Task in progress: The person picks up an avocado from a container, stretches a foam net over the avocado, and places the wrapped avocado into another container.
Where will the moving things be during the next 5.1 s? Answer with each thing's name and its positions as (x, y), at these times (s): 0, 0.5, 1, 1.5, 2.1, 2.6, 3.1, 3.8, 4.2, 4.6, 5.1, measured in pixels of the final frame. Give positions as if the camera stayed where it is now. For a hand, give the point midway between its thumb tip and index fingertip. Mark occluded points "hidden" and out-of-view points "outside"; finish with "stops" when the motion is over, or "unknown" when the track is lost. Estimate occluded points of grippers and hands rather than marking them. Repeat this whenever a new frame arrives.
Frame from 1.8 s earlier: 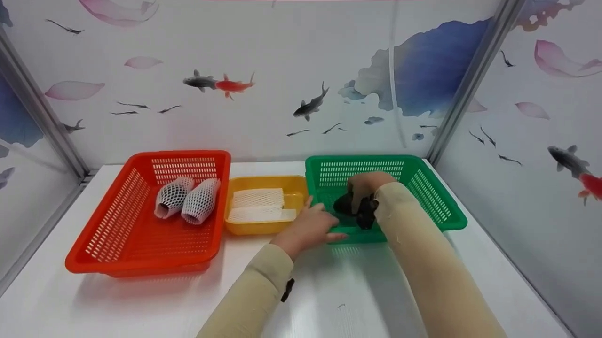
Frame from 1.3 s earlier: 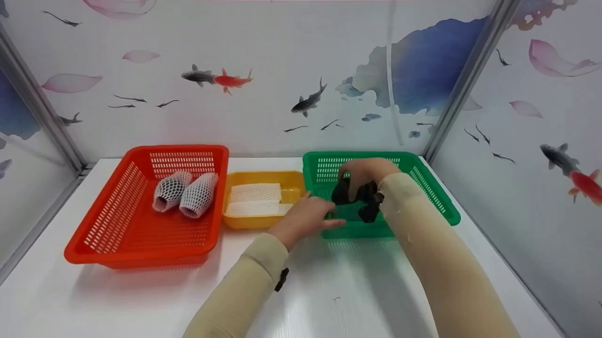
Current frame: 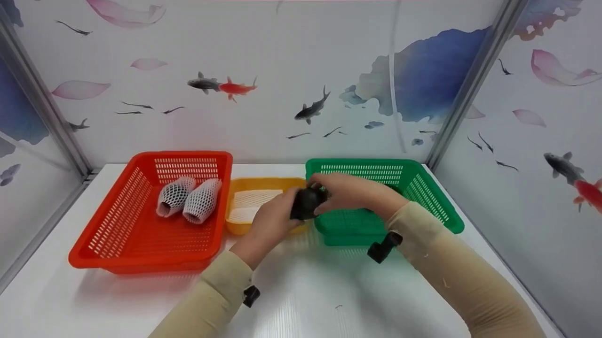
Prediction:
dark avocado: (307, 203) (292, 214) (282, 231) (283, 246) (285, 249) stops
white foam net sleeve: (245, 215) (245, 215) (245, 215) (245, 215) (245, 215) (245, 215) (245, 215) (245, 215) (245, 215) (272, 210) (273, 208)
left hand: (308, 207) (290, 215) (281, 235) (283, 237) (286, 238) (283, 240) (277, 241) (275, 216) (270, 214) stops
right hand: (315, 203) (302, 217) (292, 233) (295, 245) (297, 246) (295, 247) (293, 249) (291, 229) (291, 220) stops

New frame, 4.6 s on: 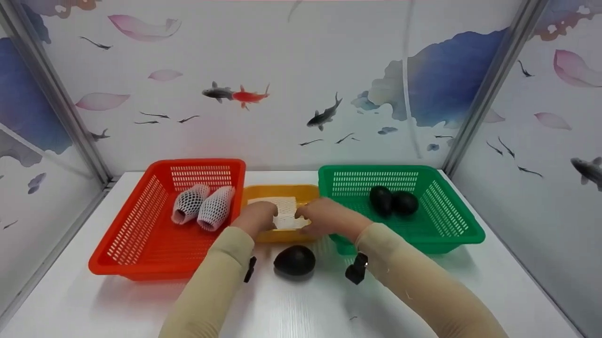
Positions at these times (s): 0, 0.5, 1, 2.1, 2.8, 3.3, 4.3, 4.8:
white foam net sleeve: (285, 222) (286, 219) (286, 217) (280, 214) (274, 210) (272, 230) (252, 236) (257, 233)
left hand: (282, 224) (280, 225) (279, 223) (280, 211) (280, 196) (288, 208) (270, 227) (268, 229)
right hand: (302, 226) (301, 226) (301, 225) (303, 212) (303, 202) (303, 214) (306, 224) (304, 258)

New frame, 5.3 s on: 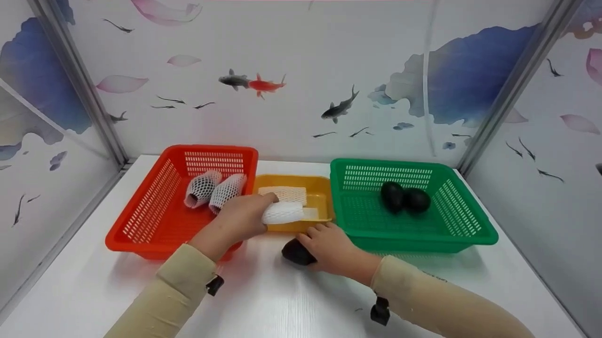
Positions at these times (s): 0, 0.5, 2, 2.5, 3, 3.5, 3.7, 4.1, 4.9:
dark avocado: (299, 252) (307, 245) (333, 221) (324, 222) (318, 220) (313, 223) (311, 223) (311, 225) (311, 228)
white foam net sleeve: (281, 213) (281, 215) (298, 223) (307, 224) (303, 221) (306, 223) (306, 223) (312, 225) (313, 228)
left hand: (278, 217) (279, 221) (296, 224) (304, 227) (301, 225) (305, 223) (307, 223) (313, 223) (317, 225)
right hand: (309, 253) (316, 248) (336, 224) (331, 224) (334, 224) (329, 229) (328, 229) (329, 229) (322, 233)

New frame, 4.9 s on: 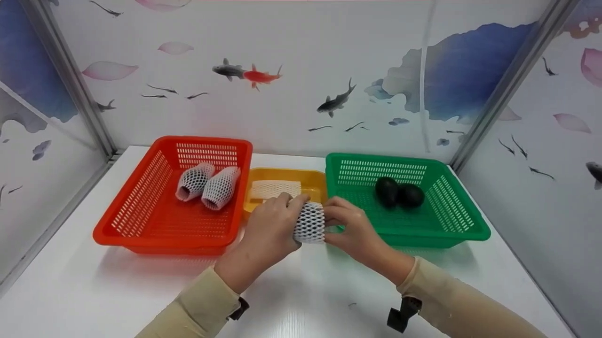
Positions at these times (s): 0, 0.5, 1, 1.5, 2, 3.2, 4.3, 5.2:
dark avocado: (307, 223) (306, 221) (310, 223) (308, 220) (309, 218) (315, 207) (240, 191) (190, 169)
white foam net sleeve: (309, 223) (308, 221) (313, 223) (310, 220) (312, 218) (315, 203) (240, 187) (190, 166)
left hand: (312, 219) (312, 221) (316, 224) (311, 222) (309, 219) (313, 202) (242, 185) (191, 161)
right hand: (317, 227) (327, 216) (319, 223) (325, 226) (330, 222) (328, 217) (260, 221) (218, 249)

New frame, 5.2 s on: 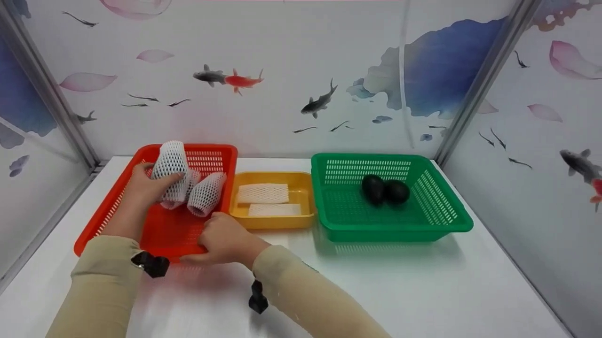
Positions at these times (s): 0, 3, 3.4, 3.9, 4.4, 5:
dark avocado: (171, 177) (162, 199) (150, 201) stops
white foam net sleeve: (171, 174) (162, 199) (150, 199) stops
left hand: (174, 169) (181, 172) (221, 163) (272, 176) (331, 204) (358, 232)
right hand: (205, 256) (219, 228) (256, 201) (308, 181) (341, 176) (368, 173)

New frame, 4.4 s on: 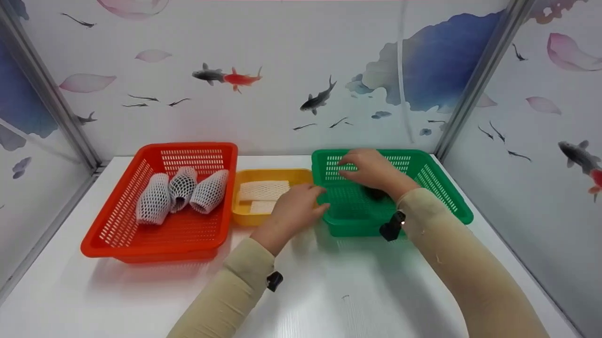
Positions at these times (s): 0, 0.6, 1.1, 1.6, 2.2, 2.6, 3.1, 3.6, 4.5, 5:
dark avocado: (397, 187) (397, 187) (397, 187) (397, 187) (395, 186) (393, 185) (392, 187) (394, 188) (393, 179) (376, 184)
left hand: (332, 200) (359, 227) (360, 225) (360, 226) (360, 226) (360, 227) (359, 226) (360, 226) (348, 205) (334, 207)
right hand: (342, 171) (368, 169) (388, 166) (392, 173) (393, 184) (396, 188) (399, 184) (400, 189) (395, 182) (376, 189)

